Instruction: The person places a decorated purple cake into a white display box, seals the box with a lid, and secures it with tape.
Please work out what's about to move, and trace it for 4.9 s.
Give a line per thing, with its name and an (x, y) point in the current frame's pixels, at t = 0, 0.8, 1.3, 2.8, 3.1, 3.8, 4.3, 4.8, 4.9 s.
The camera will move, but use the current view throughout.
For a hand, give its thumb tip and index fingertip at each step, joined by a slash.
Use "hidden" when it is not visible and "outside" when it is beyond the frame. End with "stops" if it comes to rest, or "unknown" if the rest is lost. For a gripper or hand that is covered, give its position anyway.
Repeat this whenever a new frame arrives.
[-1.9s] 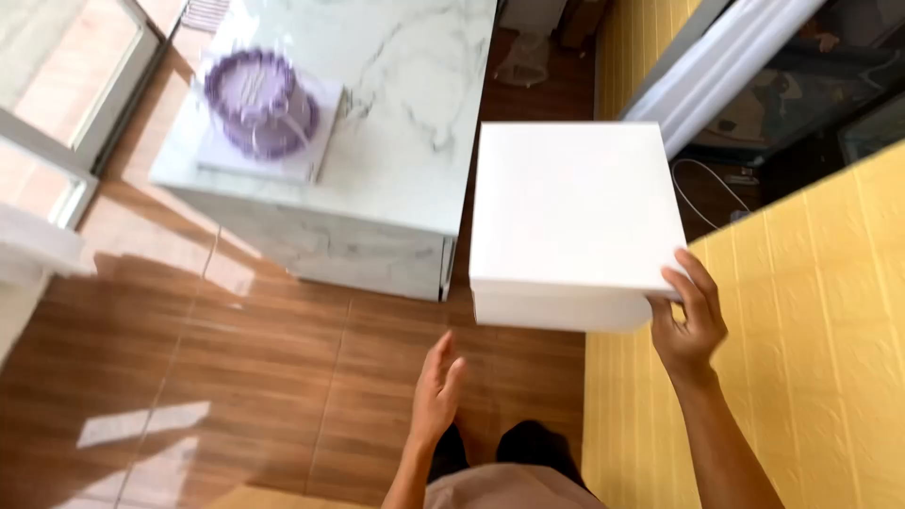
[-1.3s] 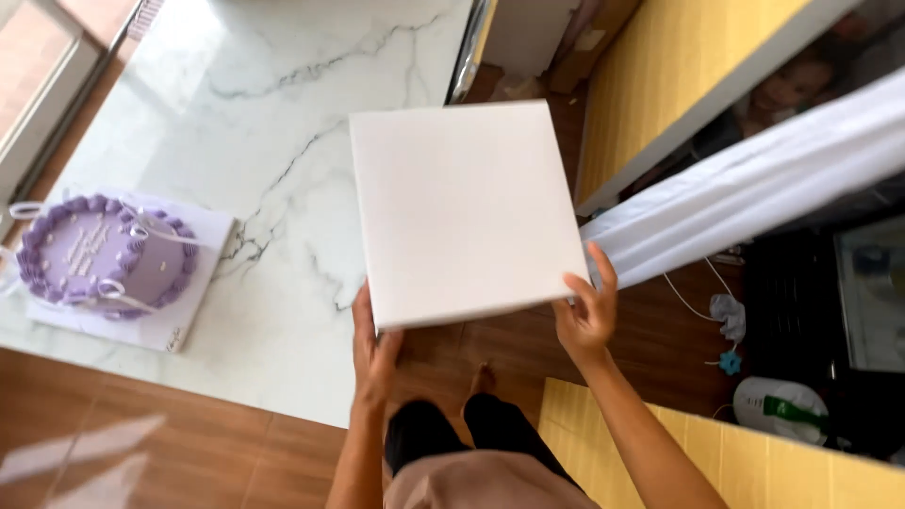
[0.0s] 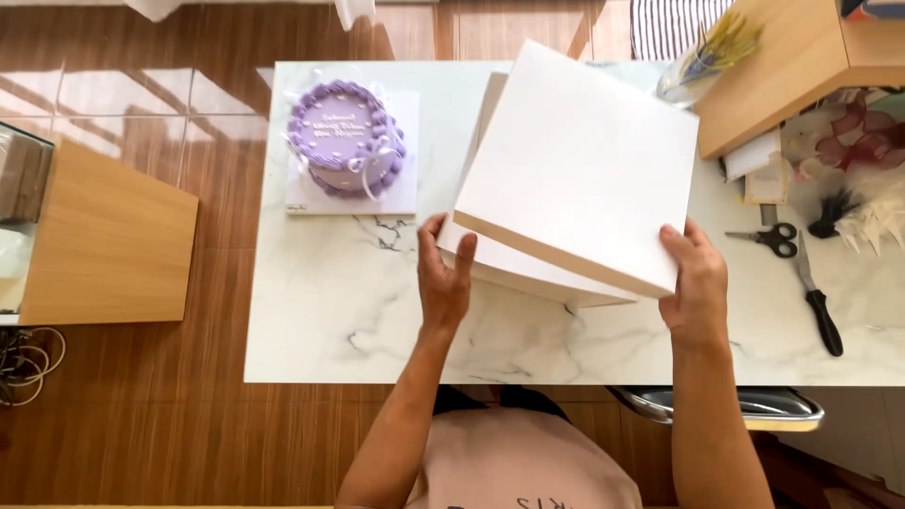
white cake box with window panel: (516, 247) (526, 169) (546, 150) (519, 124) (525, 116) stops
white square box lid: (580, 170) hidden hidden hidden (814, 282) stops
purple decorated cake on white board: (346, 139) (346, 139) (346, 139) (346, 139) (346, 139) (346, 139) (313, 130) (323, 158) (321, 162)
left hand: (473, 240)/(451, 219) (439, 101)/(448, 75) (620, 314)/(621, 264) (501, 314)/(519, 288) (444, 309)/(460, 305) (277, 222)/(272, 211) (276, 214)/(274, 214) (282, 244)/(282, 242) (284, 253)/(286, 245)

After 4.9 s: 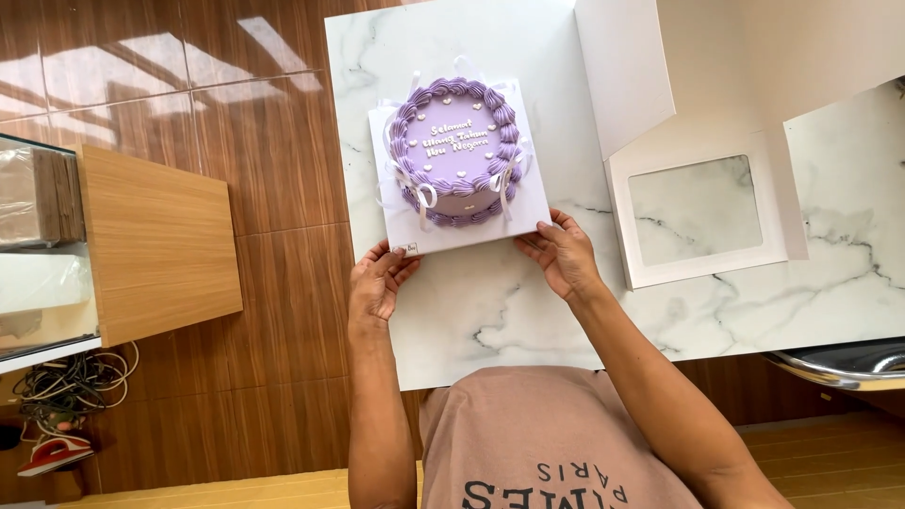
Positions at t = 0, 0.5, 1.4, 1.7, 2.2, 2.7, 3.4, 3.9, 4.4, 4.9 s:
purple decorated cake on white board: (457, 150) (454, 177) (701, 278) (779, 252) (723, 203) (707, 164) (682, 77) (682, 52) (684, 47) (701, 46)
left hand: (400, 250)/(395, 240) (414, 281)/(413, 256) (561, 335)/(565, 321) (621, 344)/(627, 344) (640, 327)/(639, 298) (651, 298)/(651, 259) (653, 293)/(649, 255) (652, 291)/(647, 255) (653, 293)/(647, 255) (656, 287)/(655, 253)
right hand: (539, 224)/(540, 212) (536, 219)/(524, 207) (753, 340)/(741, 321) (814, 329)/(795, 314) (750, 274)/(738, 257) (729, 236)/(717, 223) (714, 151)/(696, 143) (694, 139)/(684, 131) (678, 159)/(668, 146) (696, 174)/(681, 155)

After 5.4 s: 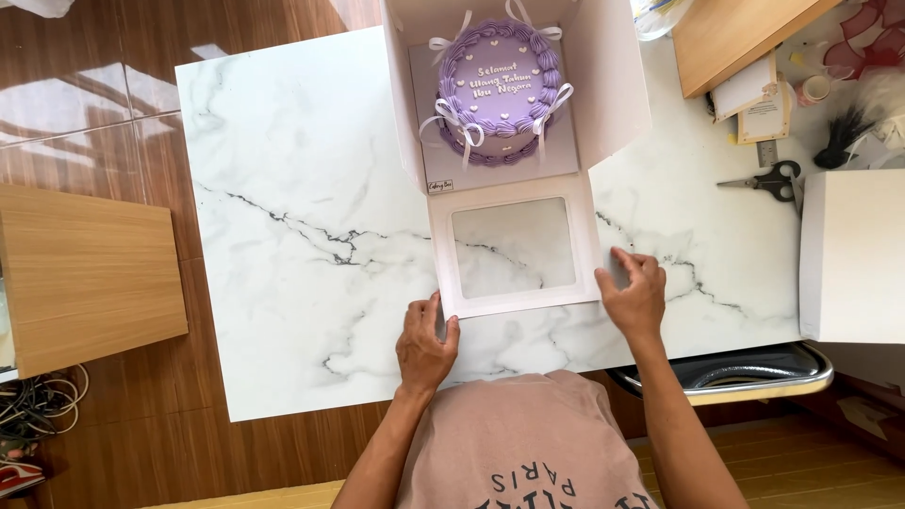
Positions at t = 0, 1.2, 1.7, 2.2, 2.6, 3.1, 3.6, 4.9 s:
white cake box with window panel: (502, 99) (502, 78) (503, 74) (505, 79) (509, 81) (505, 107) (516, 141) (505, 158)
purple decorated cake on white board: (499, 89) (499, 89) (499, 89) (499, 89) (499, 89) (498, 123) (514, 163) (505, 165)
left hand: (453, 318)/(434, 292) (401, 160)/(387, 132) (416, 168)/(403, 155) (419, 174)/(407, 169) (414, 173)/(400, 176) (428, 225)/(411, 223) (453, 284)/(442, 288) (445, 275)/(435, 267)
right hand: (600, 272)/(614, 251) (624, 136)/(629, 140) (633, 174)/(633, 175) (686, 207)/(665, 209) (635, 106)/(629, 106) (633, 133)/(630, 169) (657, 205)/(651, 213) (589, 254)/(596, 239)

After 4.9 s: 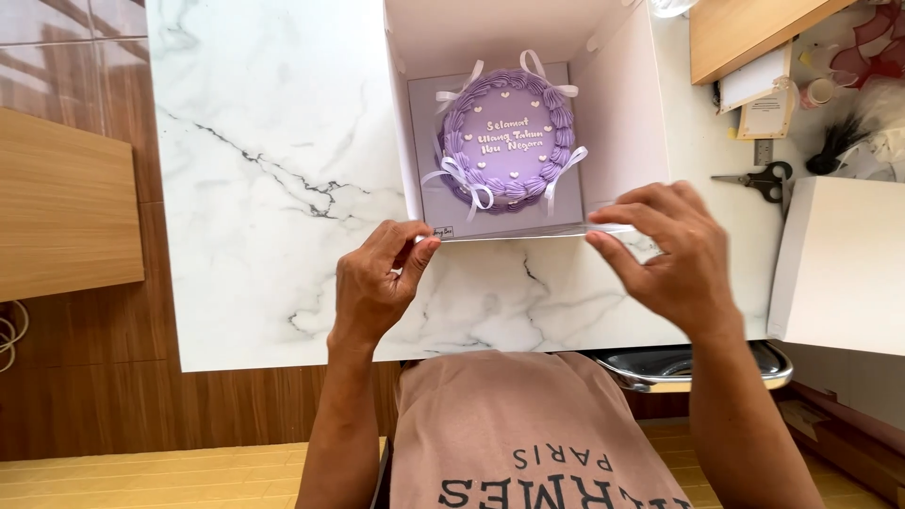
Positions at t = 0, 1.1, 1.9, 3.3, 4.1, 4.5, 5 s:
left hand: (437, 241)/(427, 232) (416, 220)/(415, 230) (420, 228)/(426, 232) (423, 231)/(426, 239) (418, 231)/(422, 234) (411, 222)/(390, 195) (566, 267)/(546, 243)
right hand: (587, 234)/(596, 219) (437, 245)/(426, 221) (439, 239)/(428, 227) (435, 245)/(449, 250) (435, 233)/(434, 233) (461, 222)/(470, 207) (648, 230)/(655, 236)

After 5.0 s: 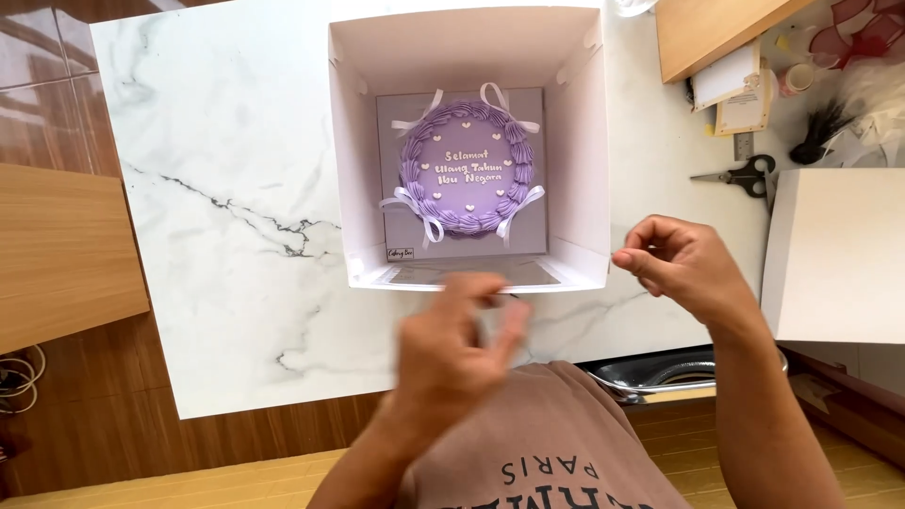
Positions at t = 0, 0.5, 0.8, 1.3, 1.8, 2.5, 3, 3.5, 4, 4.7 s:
left hand: (520, 312)/(498, 289) (574, 271)/(562, 248) (576, 274)/(575, 252) (584, 277)/(570, 249) (589, 268)/(575, 241) (589, 274)/(574, 247) (427, 273)/(421, 267) (515, 281)/(511, 267) (572, 275)/(570, 267) (596, 266)/(591, 237)
right hand: (615, 252)/(624, 256) (604, 249)/(606, 260) (600, 251)/(602, 256) (591, 244)/(582, 254) (596, 243)/(584, 255) (597, 249)/(588, 259) (601, 260)/(598, 265) (597, 254)/(606, 266) (593, 247)/(596, 259) (591, 250)/(590, 256)

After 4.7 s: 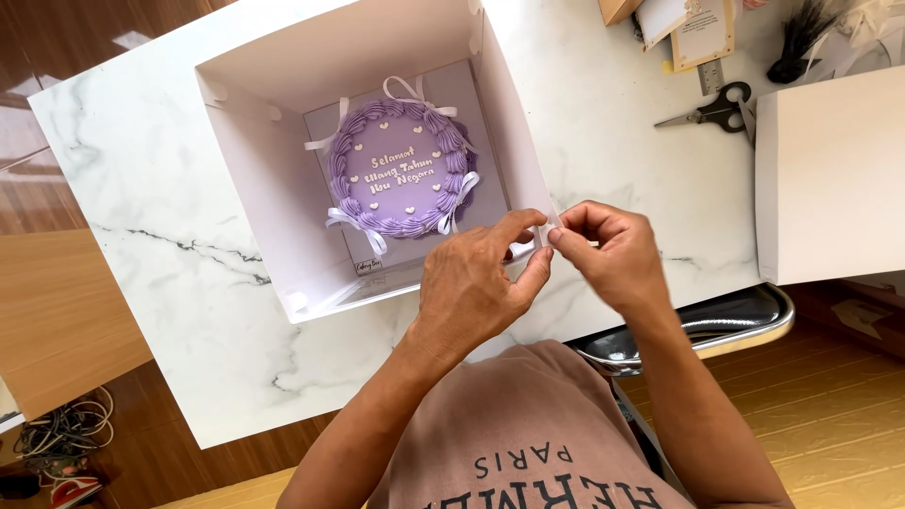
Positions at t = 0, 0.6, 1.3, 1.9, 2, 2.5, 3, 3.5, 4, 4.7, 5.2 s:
white cake box with window panel: (379, 158) (375, 155) (377, 152) (384, 154) (383, 152) (376, 147) (372, 143) (367, 144) stops
left hand: (547, 254)/(539, 222) (544, 257)/(531, 230) (528, 253)/(530, 235) (533, 292)/(508, 249) (530, 268)/(507, 256) (529, 235)/(513, 252) (486, 213)/(476, 242) (477, 249)/(483, 246) (492, 252)/(483, 253) (502, 249)/(491, 245) (491, 246)/(491, 237)
right hand: (552, 232)/(554, 237) (540, 230)/(541, 241) (542, 234)/(539, 249) (541, 238)/(542, 226) (537, 235)/(540, 232) (514, 235)/(507, 237) (499, 245)/(506, 241) (507, 238)/(498, 240) (514, 239)/(507, 233) (526, 238)/(518, 243) (521, 232)/(512, 232)

